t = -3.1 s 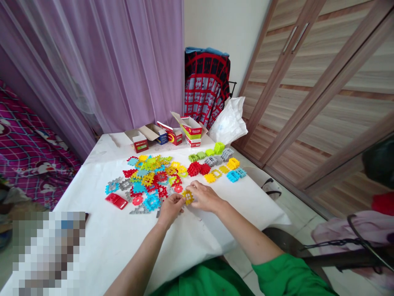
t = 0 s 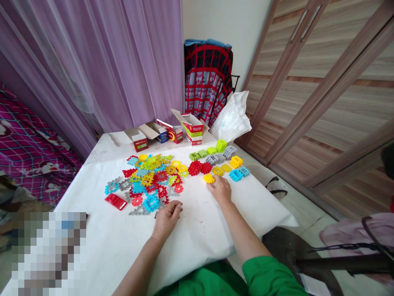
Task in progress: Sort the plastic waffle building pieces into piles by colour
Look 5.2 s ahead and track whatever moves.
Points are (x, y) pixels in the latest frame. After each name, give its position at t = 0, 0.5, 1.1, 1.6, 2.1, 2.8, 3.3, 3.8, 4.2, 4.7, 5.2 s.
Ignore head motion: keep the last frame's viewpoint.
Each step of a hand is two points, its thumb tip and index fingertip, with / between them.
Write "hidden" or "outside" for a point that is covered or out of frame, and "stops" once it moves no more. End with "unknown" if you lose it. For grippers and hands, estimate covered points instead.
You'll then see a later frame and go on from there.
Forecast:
yellow square waffle piece: hidden hidden (146, 179) (149, 180) (175, 189) (174, 191) (214, 171) (216, 171) stops
left hand: (180, 205)/(181, 206) (178, 204)/(179, 207) (147, 185)/(139, 178) (152, 185)/(147, 176) (158, 191)/(169, 177) (141, 200)/(143, 193) stops
right hand: (209, 183)/(212, 177) (210, 182)/(212, 177) (213, 182)/(213, 177) (214, 182)/(212, 177) (208, 184)/(203, 181) (176, 196)/(166, 189) (217, 177)/(208, 166) (222, 174)/(212, 168) (221, 174)/(211, 168) (221, 176)/(211, 168) (223, 177)/(212, 168)

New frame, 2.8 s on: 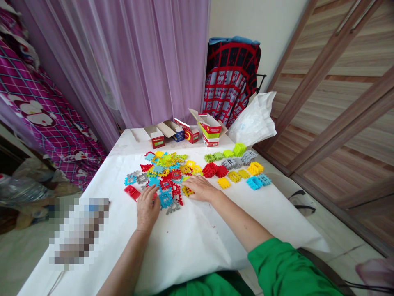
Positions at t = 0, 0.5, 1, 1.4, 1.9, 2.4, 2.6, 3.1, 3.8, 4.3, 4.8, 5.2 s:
yellow square waffle piece: (188, 190) (231, 175) (233, 175) (232, 176) (233, 176) (233, 178) (235, 179) stops
left hand: (156, 195)/(159, 188) (156, 195)/(158, 188) (156, 195)/(158, 189) (156, 195)/(158, 189) (157, 195)/(159, 190) (156, 195)/(159, 190) (156, 195)/(159, 190) (157, 196)/(161, 193) (204, 206)/(210, 200) (222, 205)/(220, 205) (226, 213)/(224, 214) (224, 215)/(225, 217)
right hand: (189, 195)/(180, 187) (233, 182)/(224, 169) (239, 179)/(228, 172) (238, 179)/(226, 171) (238, 181)/(227, 171) (240, 183)/(228, 171) (240, 182)/(230, 173) (192, 193)/(188, 194) (192, 190)/(192, 190) (193, 189)/(190, 187) stops

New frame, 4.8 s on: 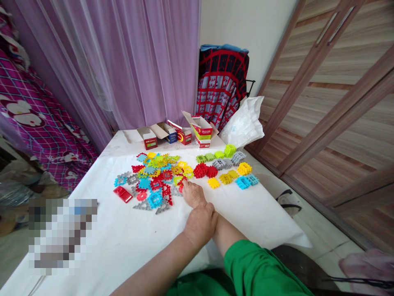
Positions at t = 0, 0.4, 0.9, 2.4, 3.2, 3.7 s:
yellow cut-out waffle piece: hidden hidden hidden (177, 171) (181, 183) (186, 192)
left hand: (214, 211)/(212, 212) (212, 213)/(212, 216) (212, 209)/(211, 214) (177, 169)/(176, 172) (181, 189)/(179, 191) (184, 192)/(182, 196)

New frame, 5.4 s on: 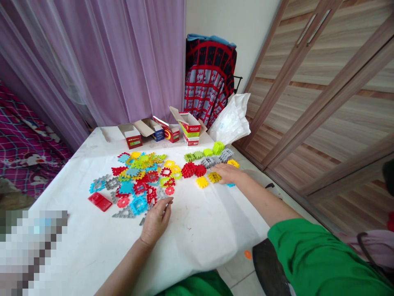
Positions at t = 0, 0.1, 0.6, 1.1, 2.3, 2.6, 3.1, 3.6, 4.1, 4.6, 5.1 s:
yellow arch-window waffle piece: hidden hidden hidden hidden (138, 182) (143, 189) (147, 194) (146, 195) (144, 196) (162, 193) (214, 176)
left hand: (168, 206)/(173, 200) (168, 206)/(173, 200) (166, 207)/(173, 200) (126, 195)/(129, 189) (131, 187)/(135, 186) (135, 191)/(136, 189) (138, 194)/(139, 192) (120, 190)/(122, 187) stops

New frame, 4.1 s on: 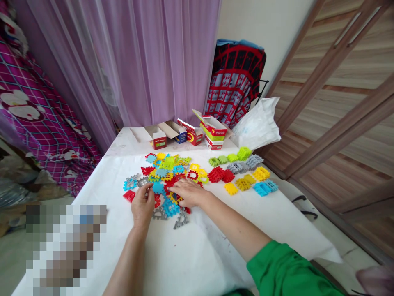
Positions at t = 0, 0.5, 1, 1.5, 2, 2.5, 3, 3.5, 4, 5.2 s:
yellow arch-window waffle piece: (175, 197) (195, 196) (244, 182) stops
yellow four-pane waffle piece: hidden hidden hidden hidden hidden hidden hidden (155, 176) (156, 178) (169, 179)
light blue solid waffle piece: (158, 188) (158, 188) (158, 188) (158, 188) (158, 188) (158, 188) (158, 188) (158, 188) (158, 188) (170, 195)
left hand: (151, 189)/(152, 185) (151, 189)/(152, 185) (153, 189)/(153, 186) (152, 189)/(152, 185) (152, 190)/(153, 186) (151, 190)/(153, 187) (148, 190)/(151, 186) (149, 189)/(151, 185) (150, 189)/(152, 185) (167, 188)/(163, 191)
right hand: (180, 203)/(169, 192) (199, 203)/(190, 191) (252, 188)/(244, 176) (247, 189)/(236, 177) (247, 188)/(236, 181) (249, 185)/(240, 179) (182, 182)/(180, 182) (160, 178)/(163, 178) (168, 170)/(167, 172) (173, 199)/(174, 188)

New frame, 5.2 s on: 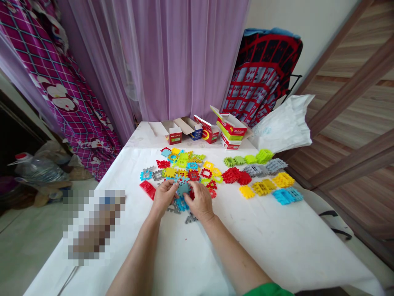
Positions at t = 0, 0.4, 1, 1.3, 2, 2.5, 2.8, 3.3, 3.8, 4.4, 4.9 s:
light blue solid waffle piece: (183, 190) (182, 190) (183, 192) (187, 186) (230, 202) (265, 203) (271, 201) stops
blue window waffle piece: (182, 204) (182, 204) (182, 204) (182, 204) (182, 204) (182, 204) (182, 204) (182, 204) (182, 204) (182, 202) (193, 203)
left hand: (181, 183)/(177, 185) (181, 183)/(177, 186) (161, 180)/(160, 174) (161, 181)/(161, 175) (164, 182)/(163, 175) (164, 182)/(163, 175) (165, 182)/(163, 175) (165, 182)/(164, 176) (166, 184)/(167, 179) (166, 195)/(169, 190) (190, 199)/(186, 198)
right hand: (185, 194)/(187, 183) (188, 192)/(187, 185) (185, 199)/(180, 188) (189, 190)/(186, 185) (232, 208)/(233, 196) (262, 208)/(269, 203) (270, 205)/(275, 202) (266, 205)/(262, 205) (209, 201)/(206, 199) (182, 209)/(179, 194) (198, 209)/(191, 194)

